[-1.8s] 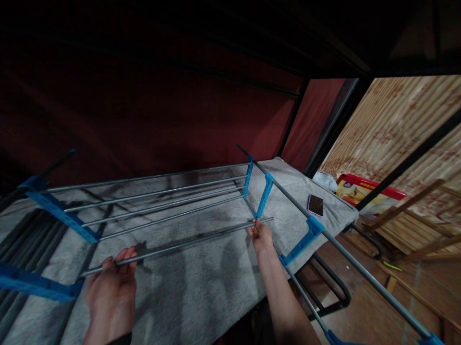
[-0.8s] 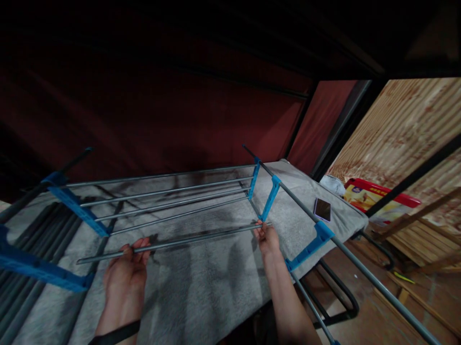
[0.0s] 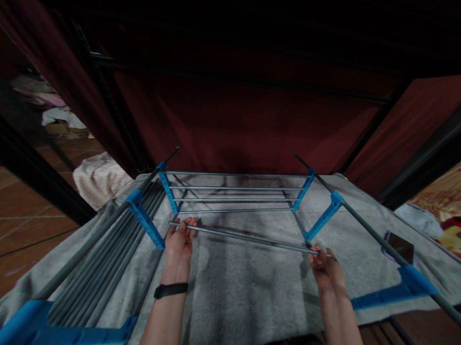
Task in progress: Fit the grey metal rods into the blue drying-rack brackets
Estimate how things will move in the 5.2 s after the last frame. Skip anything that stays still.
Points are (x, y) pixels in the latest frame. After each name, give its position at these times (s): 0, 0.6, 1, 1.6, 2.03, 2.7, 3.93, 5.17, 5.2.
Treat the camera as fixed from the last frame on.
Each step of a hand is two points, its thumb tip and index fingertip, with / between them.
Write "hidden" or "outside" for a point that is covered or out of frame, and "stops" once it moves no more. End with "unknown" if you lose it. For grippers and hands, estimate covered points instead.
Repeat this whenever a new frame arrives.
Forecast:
grey metal rod: (249, 239) (241, 230) (229, 218) (204, 203) (197, 195) (188, 164) (234, 230) (255, 241) (254, 241)
left hand: (186, 225)/(180, 219) (205, 216)/(203, 215) (218, 211)/(216, 209) (224, 213)/(221, 209) (228, 215)/(225, 211) (226, 215)/(224, 207) (207, 235)/(218, 229) (224, 241)/(233, 241) (224, 242)/(233, 242)
right hand: (317, 253)/(328, 250) (312, 252)/(321, 252) (300, 252)/(305, 249) (275, 246)/(277, 245) (262, 244)/(261, 246) (246, 243)/(248, 244) (290, 226)/(291, 226) (309, 240)/(311, 239) (309, 240)/(311, 239)

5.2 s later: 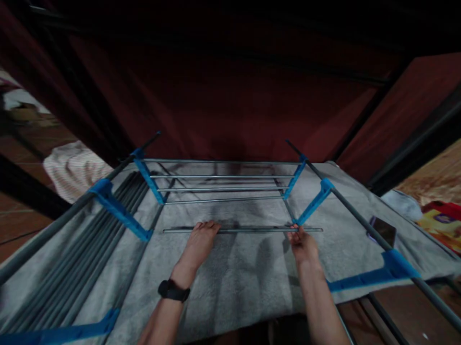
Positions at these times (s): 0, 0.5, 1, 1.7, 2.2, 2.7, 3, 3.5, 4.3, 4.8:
grey metal rod: (243, 230) (232, 233) (218, 232) (213, 233) stops
left hand: (211, 233)/(221, 232) (208, 238)/(213, 238) (205, 235)/(209, 235) (211, 236)/(212, 233) (211, 234)/(212, 231) (215, 233)/(216, 231) (216, 232)/(217, 232) stops
right hand: (297, 228)/(299, 227) (285, 229)/(288, 227) (277, 222)/(281, 225) (277, 219)/(278, 223) (275, 220)/(277, 223) (275, 221)/(277, 222) (276, 220)/(278, 222) (276, 219)/(278, 223) (277, 222)/(278, 222) (262, 229)/(260, 235)

